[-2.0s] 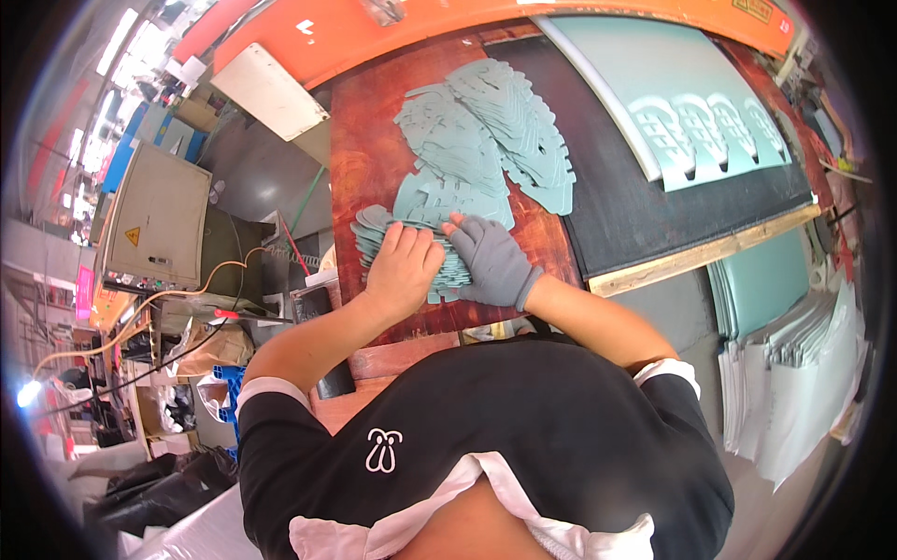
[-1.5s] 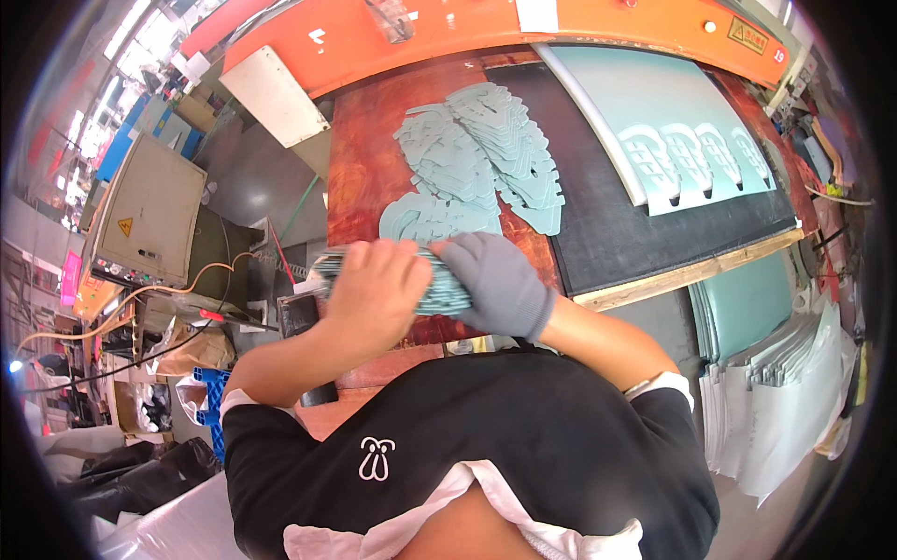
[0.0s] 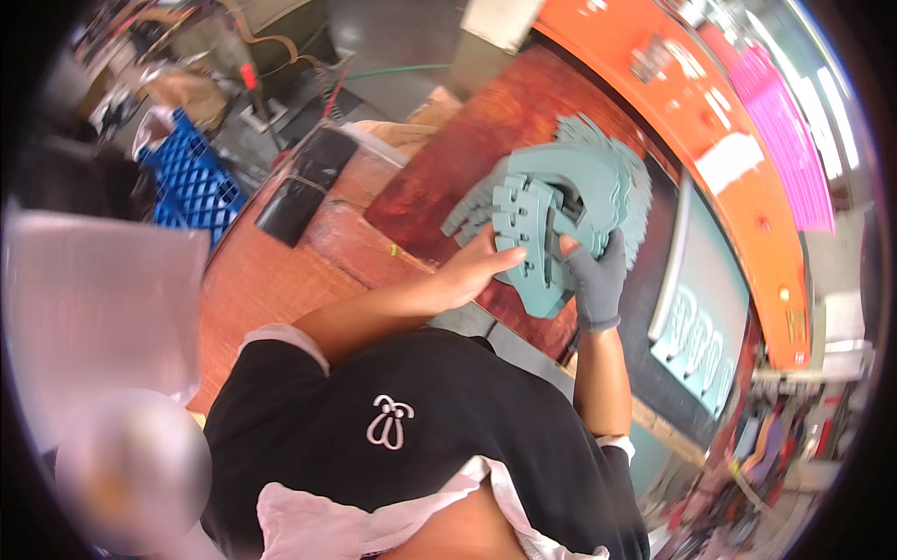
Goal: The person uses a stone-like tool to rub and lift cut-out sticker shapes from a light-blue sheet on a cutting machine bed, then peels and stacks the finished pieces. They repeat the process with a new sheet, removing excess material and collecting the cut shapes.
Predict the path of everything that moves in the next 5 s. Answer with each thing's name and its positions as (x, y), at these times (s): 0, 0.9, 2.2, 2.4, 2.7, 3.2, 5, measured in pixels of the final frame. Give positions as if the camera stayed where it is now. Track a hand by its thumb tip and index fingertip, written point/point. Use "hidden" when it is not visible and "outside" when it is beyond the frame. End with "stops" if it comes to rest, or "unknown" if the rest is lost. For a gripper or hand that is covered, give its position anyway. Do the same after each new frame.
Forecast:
stack of light-blue cut-out pieces: (556, 217) (296, 295) (438, 289) (548, 338) (574, 435) (550, 459) (547, 393)
green air blow gun: (397, 252) (391, 222) (514, 379) (494, 466) (469, 498) (470, 504) (459, 487)
left hand: (520, 250)/(528, 225) (267, 313)/(295, 294) (454, 310)/(473, 271) (547, 321)/(565, 321) (595, 402)/(596, 412) (583, 438)/(581, 451) (544, 387)/(553, 399)
right hand: (563, 241)/(588, 210) (366, 264)/(390, 236) (498, 400)/(488, 389) (494, 472)/(500, 453) (475, 508)/(482, 502) (461, 508)/(468, 512) (448, 492)/(455, 494)

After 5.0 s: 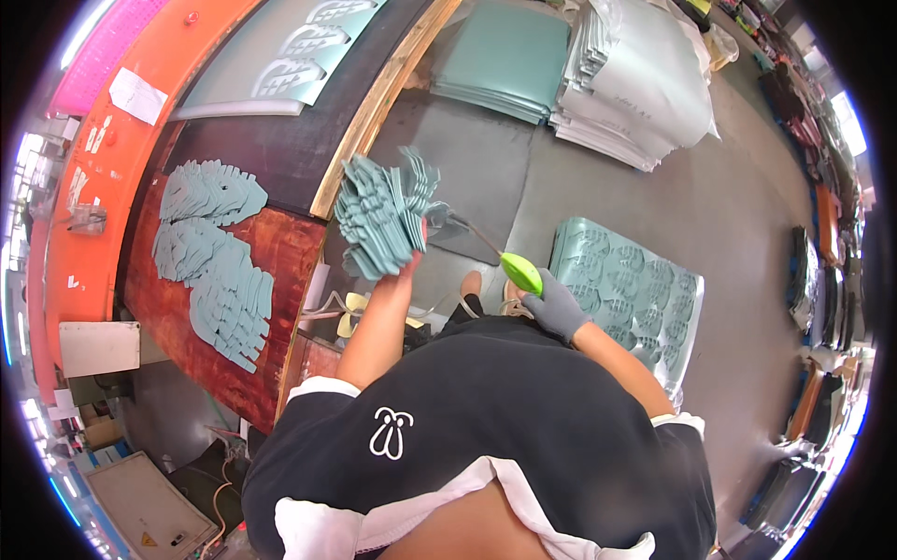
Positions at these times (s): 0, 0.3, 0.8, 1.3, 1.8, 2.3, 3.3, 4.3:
stack of light-blue cut-out pieces: (384, 210) (379, 204) (384, 220) (394, 234) (397, 239) (405, 227) (399, 197) (393, 224)
green air blow gun: (520, 272) (524, 252) (507, 252) (496, 288) (502, 294) (502, 267) (540, 238) (502, 300)
left hand: (379, 216)/(390, 201) (375, 209)/(386, 193) (369, 220)/(390, 203) (355, 223)/(378, 203) (408, 240)/(407, 208) (387, 233)/(406, 216) (378, 196)/(356, 147) (383, 231)/(397, 221)
right hand: (520, 292)/(530, 275) (518, 276)/(530, 263) (506, 278)/(510, 260) (509, 296)/(517, 280) (514, 292)/(517, 273) (506, 285)/(510, 264) (534, 267)/(536, 262) (514, 305)/(521, 291)

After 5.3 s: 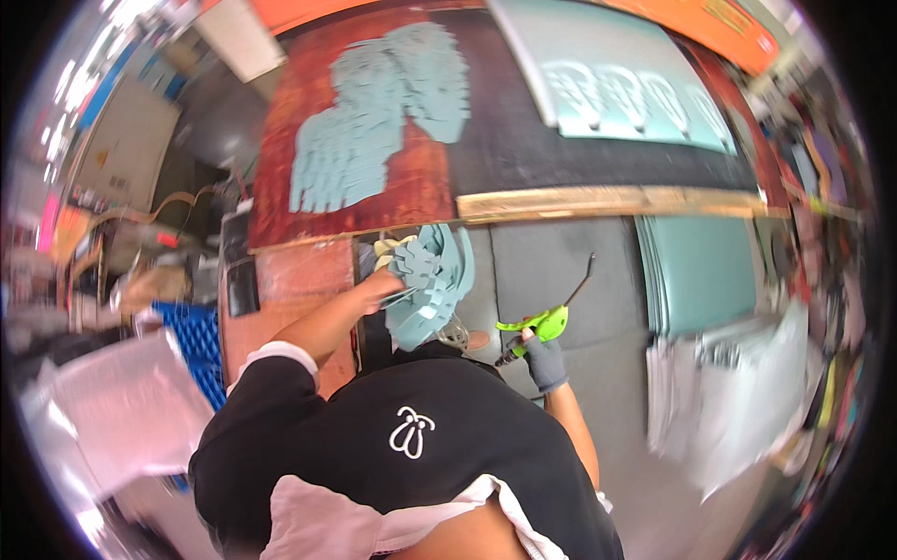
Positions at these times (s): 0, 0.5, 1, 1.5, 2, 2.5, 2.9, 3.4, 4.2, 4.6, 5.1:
stack of light-blue cut-out pieces: (430, 280) (315, 329) (301, 277) (325, 287) (352, 293) (484, 273) (465, 289) (494, 286) (260, 376) (288, 424) (296, 379)
green air blow gun: (549, 323) (385, 331) (329, 315) (335, 318) (470, 333) (429, 397) (554, 504) (534, 398) (312, 279) (280, 270) (301, 257)
left hand: (417, 287)/(424, 270) (304, 331)/(306, 315) (278, 283)/(286, 264) (311, 297)/(324, 282) (340, 296)/(357, 282) (475, 278)/(477, 271) (473, 263)/(468, 263) (476, 265)/(485, 267) (260, 388)/(254, 364) (294, 435)/(278, 421) (307, 384)/(281, 374)
right hand: (521, 334)/(519, 327) (396, 351)/(388, 343) (333, 322)/(327, 322) (340, 327)/(325, 329) (466, 341)/(460, 340) (408, 400)/(399, 386) (519, 497)/(515, 492) (509, 392)/(509, 388) (332, 293)/(327, 274) (309, 282)/(296, 258) (292, 350)/(248, 337)

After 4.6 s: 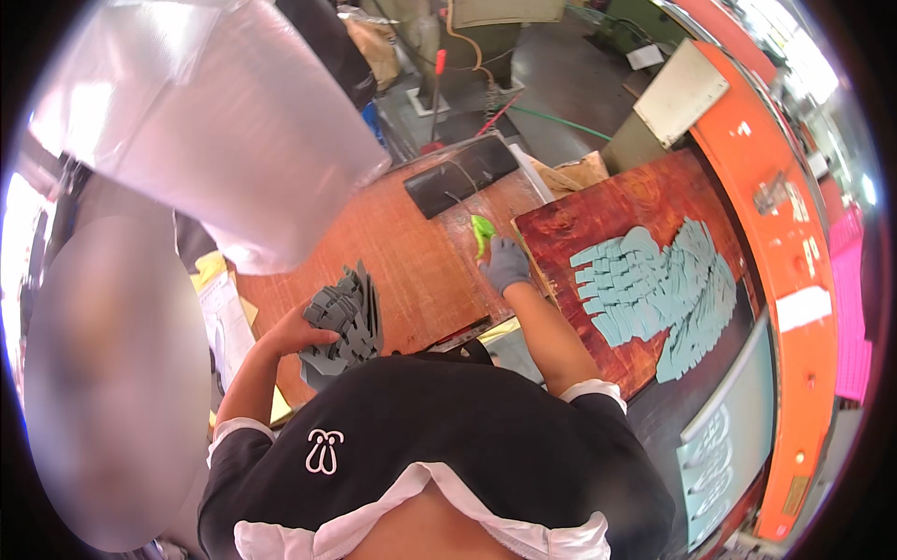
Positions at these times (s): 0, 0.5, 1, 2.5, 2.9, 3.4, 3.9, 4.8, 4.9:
stack of light-blue cut-out pieces: (342, 322) (404, 325) (423, 335) (348, 332) (315, 317) (363, 319) (357, 303) (363, 309) (365, 308)
green air blow gun: (482, 231) (504, 251) stops
left hand: (337, 339)/(335, 304) (405, 340)/(394, 296) (431, 345)/(417, 302) (342, 336)/(348, 336) (347, 348)/(359, 341) (374, 349)/(364, 304) (352, 330)/(335, 317) (354, 343)/(346, 329) (354, 336)/(343, 323)
right hand: (479, 266)/(496, 240) (434, 310)/(425, 253) (461, 245)/(440, 229) (355, 335)/(355, 328) (352, 324)/(334, 289) (392, 335)/(375, 300) (387, 322)/(375, 280) stops

